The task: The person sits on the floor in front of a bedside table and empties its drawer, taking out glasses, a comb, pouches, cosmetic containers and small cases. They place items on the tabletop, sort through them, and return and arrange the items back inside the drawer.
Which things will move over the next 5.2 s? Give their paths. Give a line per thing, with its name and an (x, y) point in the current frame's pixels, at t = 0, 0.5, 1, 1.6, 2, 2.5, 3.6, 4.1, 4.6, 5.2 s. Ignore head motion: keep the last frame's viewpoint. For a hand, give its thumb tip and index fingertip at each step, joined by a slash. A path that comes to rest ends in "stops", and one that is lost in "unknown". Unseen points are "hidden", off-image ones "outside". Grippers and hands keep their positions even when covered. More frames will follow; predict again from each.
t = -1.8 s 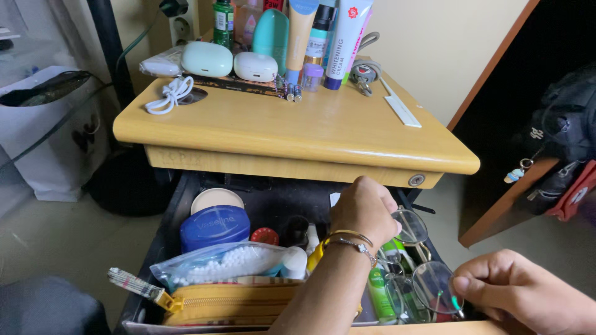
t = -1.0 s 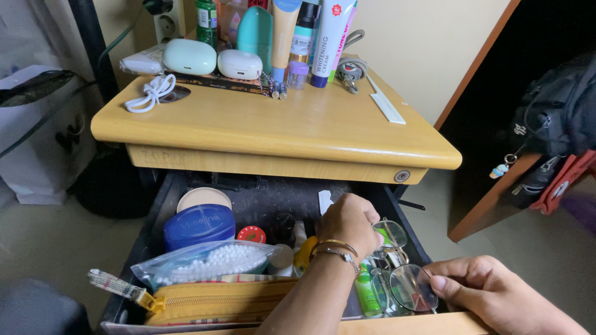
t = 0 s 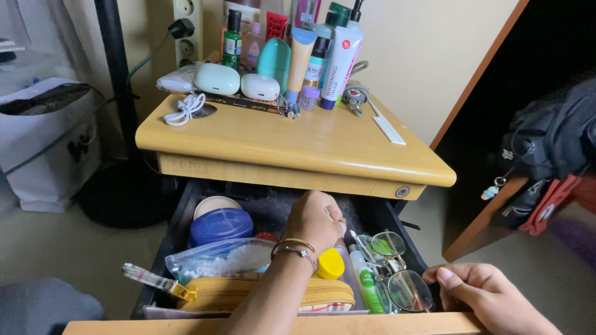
coiled white cable: (185, 109) (185, 109) (185, 109) (185, 109) (185, 109) (185, 109) (203, 104) (266, 110) (353, 204) (372, 254)
left hand: (342, 226)/(337, 222) (340, 214)/(334, 212) (333, 211)/(325, 210) (339, 209)/(332, 211) (312, 160)/(302, 166) (218, 126)/(209, 120) (197, 111)/(183, 93) (252, 120)/(235, 130) (346, 207)/(327, 205) (357, 240)/(345, 227)
right hand: (440, 269)/(432, 283) (439, 257)/(432, 270) (436, 267)/(433, 280) (434, 260)/(424, 270) (434, 262)/(423, 270) (416, 188)/(391, 192) (260, 105)/(235, 107) (295, 117)/(277, 115) (374, 193)/(352, 193) (390, 260)/(377, 250)

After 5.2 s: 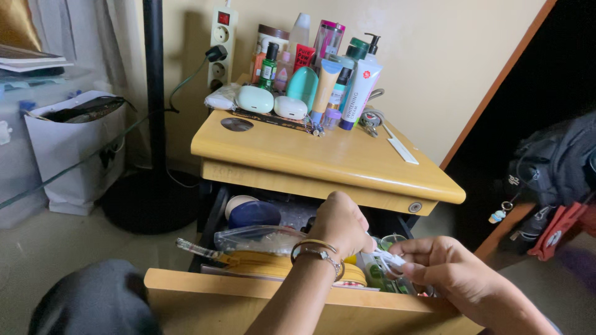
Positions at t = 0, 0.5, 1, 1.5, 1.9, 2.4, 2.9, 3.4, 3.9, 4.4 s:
coiled white cable: (386, 260) (380, 261) (380, 270) (373, 268) (372, 273) (375, 276) (378, 284) stops
left hand: (373, 247)/(362, 235) (370, 248)/(367, 239) (366, 255)/(367, 249) (364, 259)/(357, 243) (357, 240)/(350, 237) (357, 253)/(352, 251) (365, 257)/(364, 255) (367, 218)/(355, 210) (291, 159)/(279, 157) (300, 124)/(284, 118)
right hand: (403, 267)/(390, 259) (395, 283)/(383, 275) (396, 291)/(379, 275) (388, 291)/(377, 285) (385, 287)/(376, 288) (396, 297)/(379, 294) (406, 306)/(388, 299) (411, 257)/(399, 258) (400, 193)/(386, 198) (402, 143)/(383, 139)

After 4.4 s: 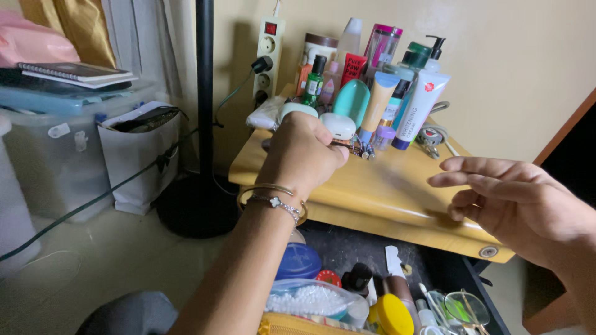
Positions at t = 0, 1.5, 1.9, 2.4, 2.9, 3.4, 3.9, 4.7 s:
beige tube with blue cap: (376, 106) (378, 103) (388, 91) (435, 81) (505, 148) (486, 268) (446, 307) (423, 321)
left hand: (347, 150)/(328, 143) (371, 132)/(372, 120) (383, 119)/(377, 102) (433, 110)/(432, 101) (492, 181)/(473, 154) (485, 299)/(472, 269) (446, 325)/(429, 307) (425, 320)/(402, 306)
right hand: (477, 177)/(449, 169) (386, 124)/(370, 119) (399, 115)/(379, 107) (453, 117)/(415, 95) (529, 211)/(495, 159) (504, 314)/(482, 268) outside/(442, 304) outside/(438, 332)

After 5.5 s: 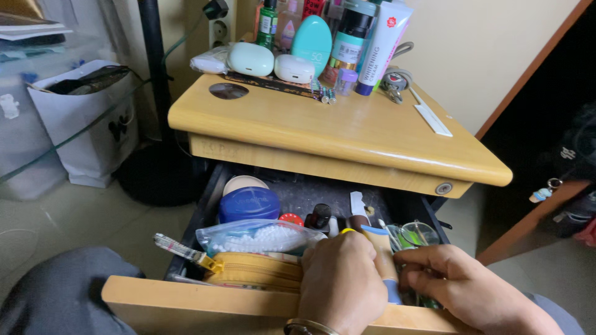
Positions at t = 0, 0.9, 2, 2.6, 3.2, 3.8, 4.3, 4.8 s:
small clear jar with purple lid: (346, 82) (346, 82) (346, 82) (347, 80) (346, 81) (361, 69) (338, 126) (309, 193)
left hand: (373, 265)/(370, 267) (365, 259)/(367, 254) (343, 96)/(344, 85) (340, 93)/(344, 86) (342, 97)/(349, 94) (359, 72)/(348, 72) (315, 138)/(321, 129) (289, 202)/(298, 187)
right hand: (405, 280)/(392, 266) (401, 279)/(388, 265) (399, 90)/(379, 82) (369, 92)/(354, 85) (361, 89)/(342, 78) (397, 83)/(368, 62) (379, 152)/(349, 124) (336, 232)/(310, 197)

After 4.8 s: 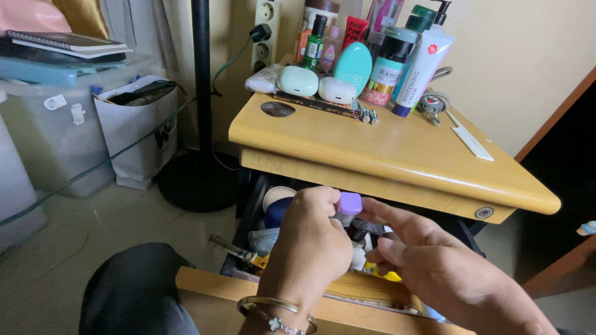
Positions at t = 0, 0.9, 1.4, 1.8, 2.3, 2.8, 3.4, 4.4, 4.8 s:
small clear jar with purple lid: (347, 208) (339, 225) (341, 226) (338, 227) hidden hidden (335, 230) stops
white tail comb: (463, 132) (463, 132) (463, 132) (463, 132) (463, 132) (463, 132) (463, 132) (475, 136) (499, 145)
left hand: (331, 216)/(339, 201) (336, 228)/(331, 223) (349, 237)/(332, 229) (342, 239)/(329, 224) (341, 215)/(330, 193) (421, 164)/(418, 149) (466, 155)/(461, 155) (468, 157)/(460, 165) (492, 163)/(479, 180)
right hand: (379, 247)/(350, 212) (365, 250)/(347, 226) (351, 258)/(331, 233) (359, 259)/(334, 232) (393, 239)/(372, 223) (521, 213)/(487, 194) (539, 158)/(510, 154) (528, 150)/(490, 159) (595, 183)/(543, 182)

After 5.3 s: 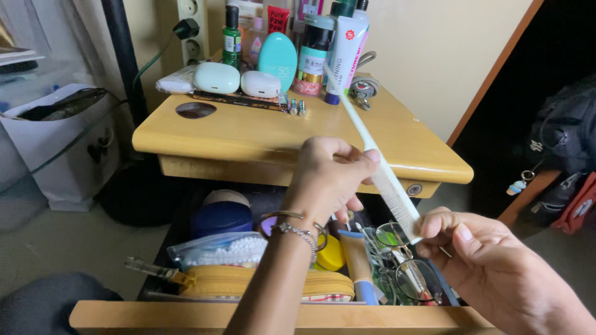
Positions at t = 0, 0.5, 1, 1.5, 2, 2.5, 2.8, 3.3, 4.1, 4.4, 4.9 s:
white tail comb: (375, 160) (300, 224) (301, 253) (299, 277) (303, 279) (315, 277) (322, 273) (329, 266) (316, 287) (319, 293) (350, 295)
left hand: (376, 154)/(364, 172) (236, 188)/(233, 183) (193, 230)/(192, 237) (199, 267)/(199, 267) (193, 273)/(194, 267) (195, 269)/(189, 272) (196, 279)/(182, 280) (193, 276)/(189, 275) (198, 261)/(190, 270) (198, 261)/(188, 272) (197, 263)/(184, 274)
right hand: (454, 222)/(430, 234) (395, 244)/(388, 267) (395, 262)/(389, 269) (391, 283)/(381, 276) (398, 283)/(390, 277) (407, 263)/(389, 273) (410, 270)/(393, 267) (425, 251)/(407, 256) (400, 276)/(393, 280) (387, 293)/(370, 297) (390, 300)/(372, 297)

